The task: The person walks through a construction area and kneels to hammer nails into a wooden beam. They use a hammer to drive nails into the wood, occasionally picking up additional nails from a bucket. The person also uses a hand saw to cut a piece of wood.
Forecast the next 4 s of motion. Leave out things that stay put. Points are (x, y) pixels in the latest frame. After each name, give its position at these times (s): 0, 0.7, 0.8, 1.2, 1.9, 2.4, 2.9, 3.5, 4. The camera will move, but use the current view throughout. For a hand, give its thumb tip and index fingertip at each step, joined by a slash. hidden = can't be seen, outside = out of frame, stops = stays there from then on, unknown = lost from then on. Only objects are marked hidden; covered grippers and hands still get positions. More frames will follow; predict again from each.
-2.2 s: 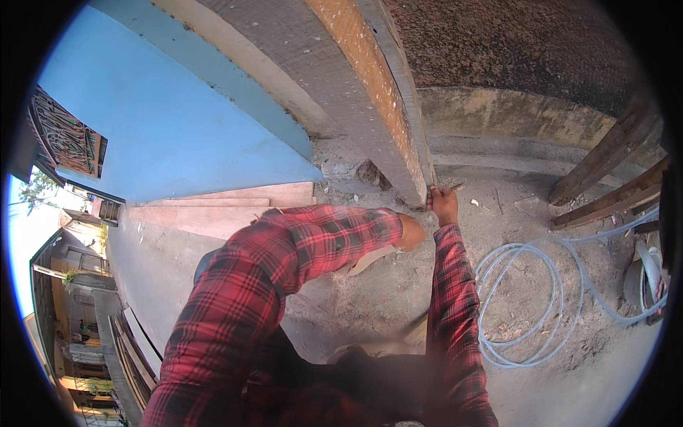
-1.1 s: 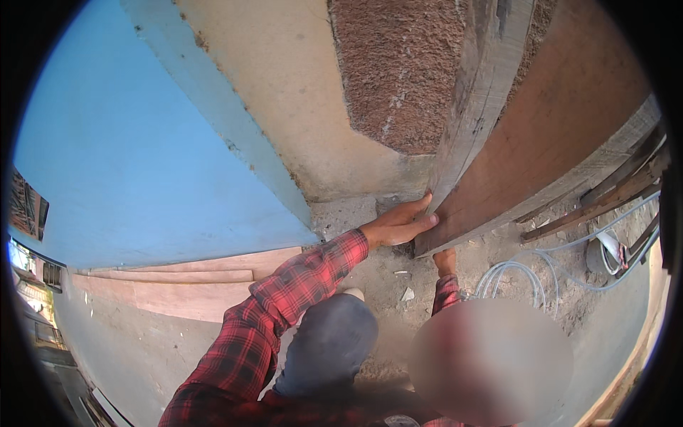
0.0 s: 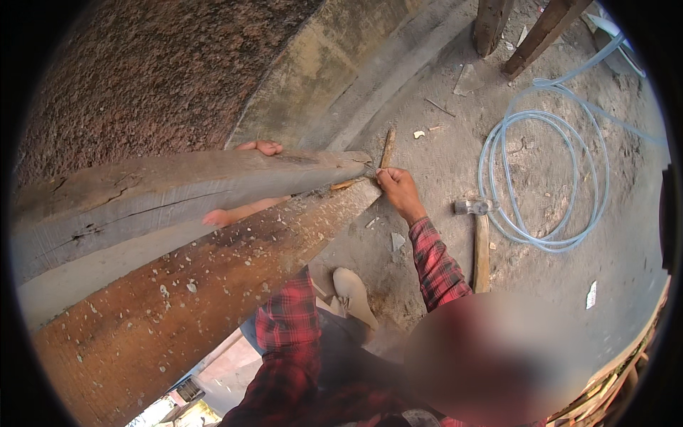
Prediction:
hammer with wooden handle: (481, 241) (481, 241) (481, 241) (473, 232) (401, 248) (394, 248) (368, 220) (378, 228) (389, 243)
left hand: (217, 214)/(240, 142) (229, 145)/(258, 125) (217, 159)/(239, 135) (230, 158)/(253, 132) (230, 149)/(254, 127) (228, 152)/(252, 127) (228, 152)/(247, 124) (219, 156)/(253, 138) (226, 148)/(256, 127)
right hand: (379, 171)/(381, 185) (390, 167)/(393, 175) (399, 175)/(405, 172) (460, 244)/(474, 239) (400, 237)/(427, 242) (382, 241)/(420, 235) (356, 221)/(390, 206) (370, 232)/(399, 218) (379, 240)/(410, 232)

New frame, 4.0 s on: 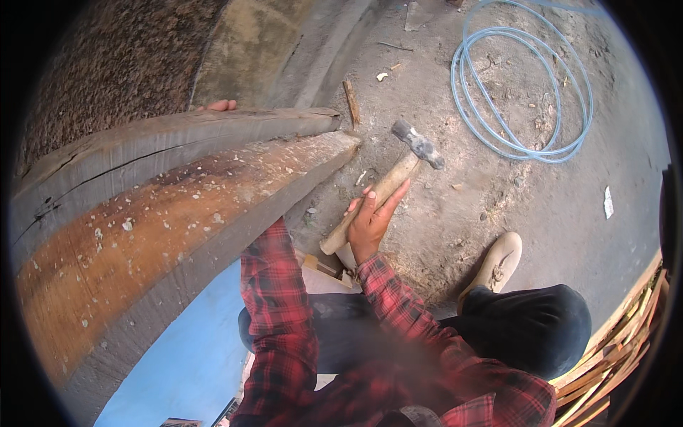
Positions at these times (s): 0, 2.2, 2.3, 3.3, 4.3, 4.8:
hammer with wooden handle: (382, 190) (367, 109) (379, 119) (417, 123) (383, 121) (331, 123)
left hand: (188, 134)/(213, 105) (195, 144)/(216, 140) (199, 145)/(219, 140) (212, 163)/(218, 177) (211, 166)/(219, 178) (205, 155)/(212, 170)
right hand: (371, 190)/(402, 175) (375, 62)/(379, 100) (386, 69)/(392, 109) (388, 63)/(429, 105) (374, 79)/(397, 94) (341, 68)/(375, 95)

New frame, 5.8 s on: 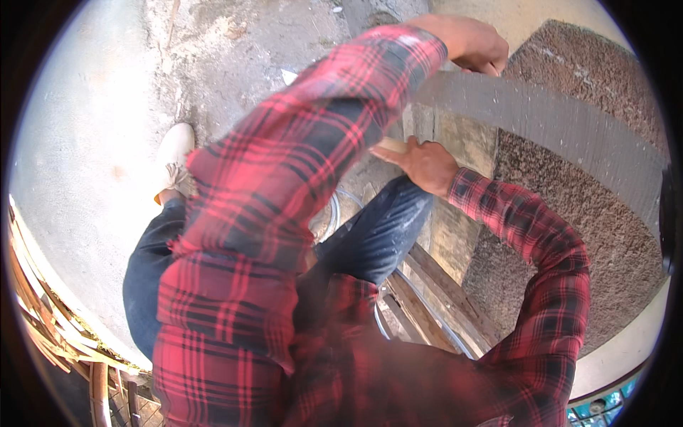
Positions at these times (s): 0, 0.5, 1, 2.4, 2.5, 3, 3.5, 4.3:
hammer with wooden handle: (391, 147) (368, 158) (368, 164) (365, 164) (402, 132) (405, 127) (386, 141) (355, 163)
right hand: (408, 163)/(372, 151) (390, 171)/(351, 164) (399, 173)/(357, 172) (399, 160)/(360, 157) (413, 145)/(380, 138) (417, 141)/(378, 131) (398, 142)/(375, 129) (387, 181)/(358, 158)

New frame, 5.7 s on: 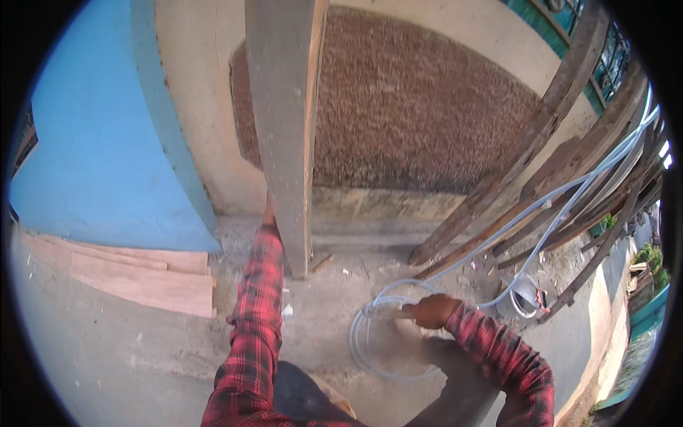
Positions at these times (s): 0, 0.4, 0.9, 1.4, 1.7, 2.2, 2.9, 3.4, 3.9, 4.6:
hammer with wooden handle: (397, 314) hidden hidden hidden (446, 358) stops
long metal nail: hidden hidden hidden hidden hidden hidden hidden hidden (523, 304) (461, 363)
left hand: (292, 182)/(296, 178) (251, 195)/(258, 194) (286, 280)/(292, 272) (331, 304)/(328, 300) (335, 312)/(331, 309) (332, 328)/(327, 326) (309, 332)/(297, 333) (318, 325)/(309, 325) (355, 334)/(348, 327) (464, 370)/(463, 356)
right hand: (419, 320)/(410, 312) (428, 321)/(422, 310) (447, 317)/(442, 308) (429, 362)/(427, 357) (478, 343)/(479, 341) (513, 311)/(511, 312) (508, 322)/(506, 321) (512, 314)/(513, 316) (531, 310)/(531, 310) (459, 353)/(457, 351)

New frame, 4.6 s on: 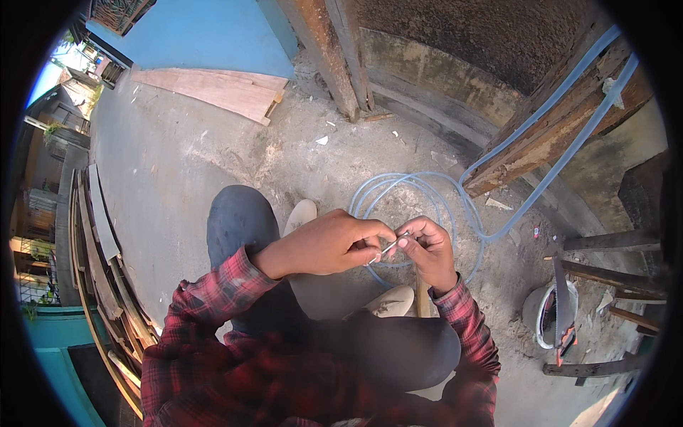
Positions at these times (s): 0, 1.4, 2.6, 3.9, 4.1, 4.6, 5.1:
hammer with wooden handle: (424, 299) (416, 266) (420, 268) (426, 281) (423, 280) (396, 183) (273, 60)
long metal nail: (388, 248) (278, 113) hidden (333, 150) hidden hidden hidden
left hand: (376, 254)/(394, 238) (302, 117)/(292, 97) (313, 9)/(293, 8) (317, 155)/(315, 157) (289, 118)/(287, 116) (328, 104)/(329, 104) (343, 101)/(347, 101)
right hand: (402, 240)/(402, 234) (414, 288)/(424, 281) (413, 285)/(424, 285) (418, 297)/(420, 299) (416, 297)/(423, 296) (389, 192)/(403, 180) (253, 79)/(271, 74)

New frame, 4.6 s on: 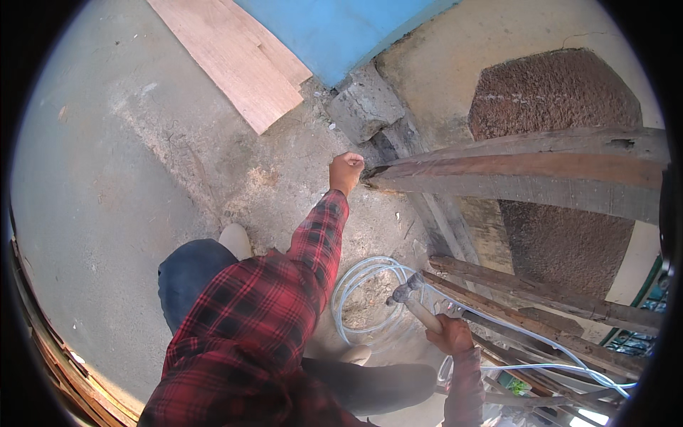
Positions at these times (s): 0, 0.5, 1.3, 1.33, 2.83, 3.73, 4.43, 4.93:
hammer with wooden handle: (422, 313) (437, 183) (274, 110) (276, 110) (335, 214) stops
left hand: (363, 161)/(361, 159) (374, 160)/(377, 159) (382, 169)/(383, 170) (382, 170)/(384, 171) (381, 292)/(376, 295) (359, 304)/(359, 291) (329, 308)/(326, 297) (331, 312)/(326, 301)
right hand: (427, 332)/(435, 322) (421, 223)/(429, 211) (294, 104)/(288, 86) (297, 102)/(289, 85) (380, 298)/(381, 282) (445, 371)/(445, 367) (437, 363)/(433, 361) (423, 364)/(421, 360)

